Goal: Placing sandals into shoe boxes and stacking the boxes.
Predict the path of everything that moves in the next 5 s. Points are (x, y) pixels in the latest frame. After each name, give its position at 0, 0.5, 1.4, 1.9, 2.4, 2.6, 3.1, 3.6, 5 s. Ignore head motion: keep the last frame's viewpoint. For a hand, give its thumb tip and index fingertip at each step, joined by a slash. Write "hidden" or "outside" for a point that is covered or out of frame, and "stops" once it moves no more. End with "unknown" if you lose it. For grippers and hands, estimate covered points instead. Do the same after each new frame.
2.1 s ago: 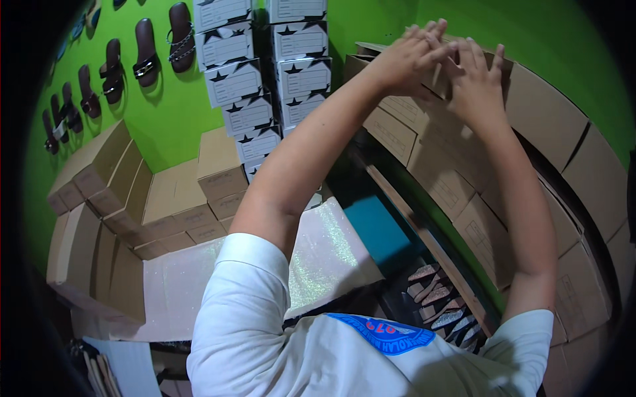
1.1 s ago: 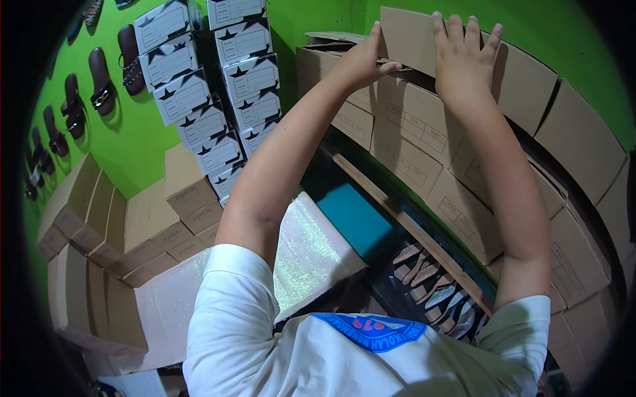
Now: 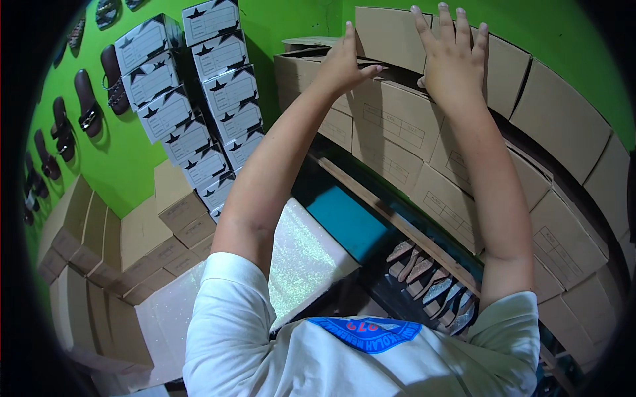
brown cardboard shoe box: (445, 55) (444, 54) (388, 37) stops
brown cardboard shoe box: (178, 195) (178, 195) (178, 195) (178, 195) (178, 195) (174, 193) (170, 219) (185, 270) (217, 308)
left hand: (382, 70)/(348, 25) (403, 38)/(403, 5) (294, 246)/(272, 199) (204, 282)/(174, 252) unknown
right hand: (410, 47)/outside (433, 68)/(410, 11) (315, 220)/(302, 182) (241, 258)/(219, 226) (197, 217)/(198, 187) (195, 211)/(201, 186) (185, 225)/(195, 212) (234, 260)/(232, 249) (241, 278)/(245, 263)

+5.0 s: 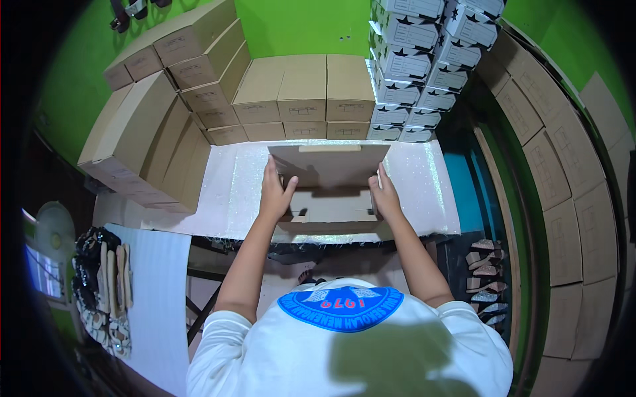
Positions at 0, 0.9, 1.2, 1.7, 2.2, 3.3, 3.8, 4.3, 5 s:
left hand: (295, 178)/(270, 156) (279, 189)/(271, 180) (279, 189)/(274, 181) (281, 188)/(278, 179) (292, 232)/(295, 217) (298, 223)/(292, 221) (295, 223)/(293, 221) (294, 219)/(291, 217) (284, 253)/(276, 229)
right hand: (373, 177)/(378, 166) (379, 192)/(379, 179) (378, 198)/(381, 179) (376, 194)/(379, 184) (366, 229)/(365, 221) (353, 224)/(361, 222) (360, 221)/(360, 219) (360, 221)/(359, 218) (352, 243)/(353, 221)

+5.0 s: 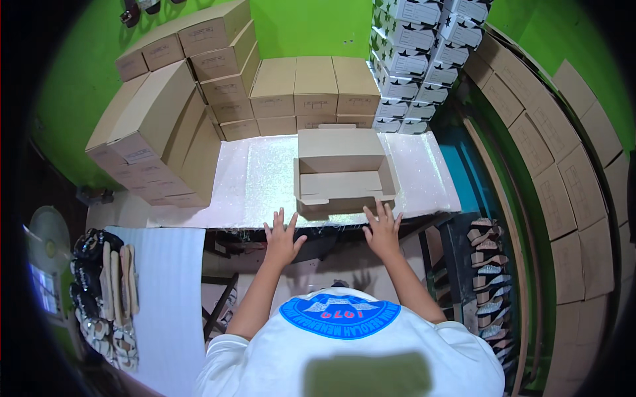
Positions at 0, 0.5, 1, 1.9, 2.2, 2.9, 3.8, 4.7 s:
left hand: (304, 238)/(296, 214) (291, 277)/(285, 256) (295, 295)/(287, 272) unknown
right hand: (368, 223)/(369, 201) (350, 289)/(350, 269) (344, 298)/(344, 277) (316, 359)/(317, 343) (274, 368)/(272, 353) (238, 386)/(233, 373) (123, 342)/(117, 325) (109, 333)/(111, 312)

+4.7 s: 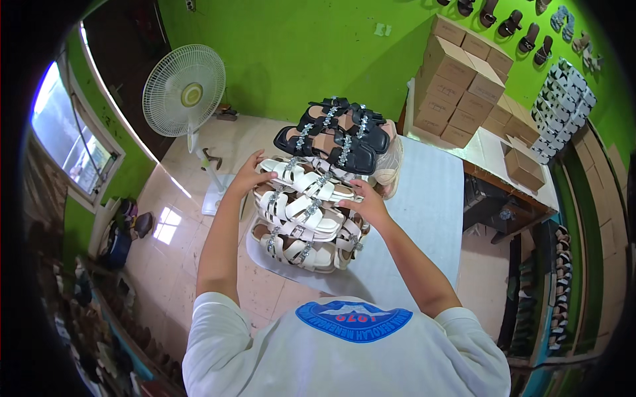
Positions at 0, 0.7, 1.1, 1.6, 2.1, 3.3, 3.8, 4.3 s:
pair of white sandals with jeweled straps: (308, 183) (334, 190) (438, 214) (508, 221) (533, 195) (522, 170) stops
left hand: (276, 176)/(265, 152) (289, 204)/(268, 157) (389, 230)/(382, 175) (477, 231)/(480, 188) (514, 197)/(517, 168) (509, 171)/(503, 150) (512, 181)/(504, 156) (508, 174)/(501, 157)
right hand: (339, 205)/(352, 184) (377, 226)/(385, 186) (462, 240)/(473, 204) (515, 246)/(528, 219) (538, 222)/(547, 203) (531, 184)/(532, 168) (532, 192)/(536, 172) (528, 184)/(532, 172)

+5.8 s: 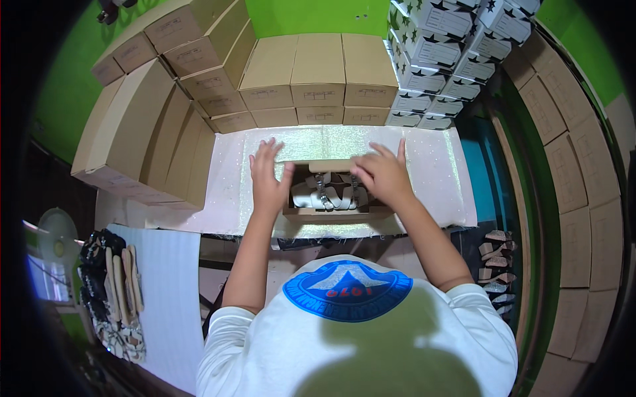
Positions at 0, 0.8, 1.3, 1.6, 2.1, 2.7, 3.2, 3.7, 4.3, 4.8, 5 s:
brown cardboard shoe box: (333, 189) (339, 189) (338, 190) (338, 190) (338, 188) (337, 188) (338, 166) (338, 171) (339, 200) (339, 196) (344, 175)
left hand: (291, 164)/(284, 147) (326, 221)/(315, 189) (313, 223)/(289, 192) (333, 221)/(327, 182) (302, 221)/(290, 188) (290, 186)/(273, 165) (306, 154)/(296, 141) (315, 182)/(293, 145) (293, 231)/(297, 207) (293, 229)/(296, 196) (293, 215)/(295, 177)
right hand: (355, 170)/(355, 160) (349, 221)/(349, 194) (368, 216)/(382, 186) (332, 220)/(332, 186) (376, 218)/(389, 185) (386, 185)/(398, 168) (376, 156)/(377, 140) (366, 178)/(379, 145) (379, 232)/(378, 206) (382, 225)/(382, 196) (391, 208)/(392, 176)

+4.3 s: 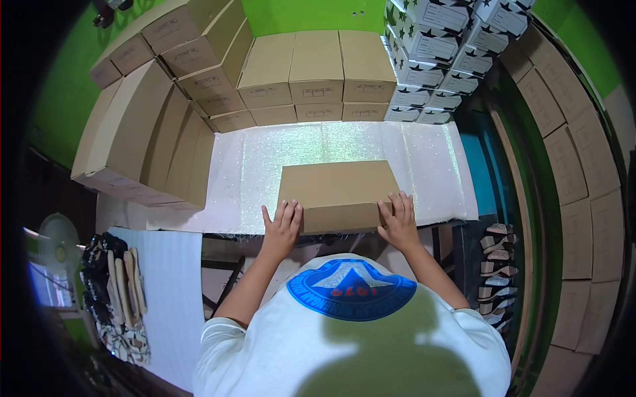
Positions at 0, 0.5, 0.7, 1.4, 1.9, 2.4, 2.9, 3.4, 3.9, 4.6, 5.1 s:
brown cardboard shoe box: (340, 196) (339, 192) (344, 170) (377, 97) (517, 60) (596, 55) (603, 68) (590, 60) (595, 66) (587, 59) (586, 57)
left hand: (294, 228)/(298, 204) (295, 226)/(297, 193) (294, 211)/(296, 174) (301, 152)/(289, 100) (434, 78)/(445, 1) unknown
right hand: (381, 227)/(379, 201) (384, 219)/(383, 190) (392, 202)/(392, 171) (448, 148)/(462, 108) (561, 128)/(594, 103) (598, 110)/(617, 101) (592, 121)/(601, 108) (595, 120)/(598, 110) (590, 122)/(593, 114) (592, 141)/(596, 131) (584, 143)/(587, 132)

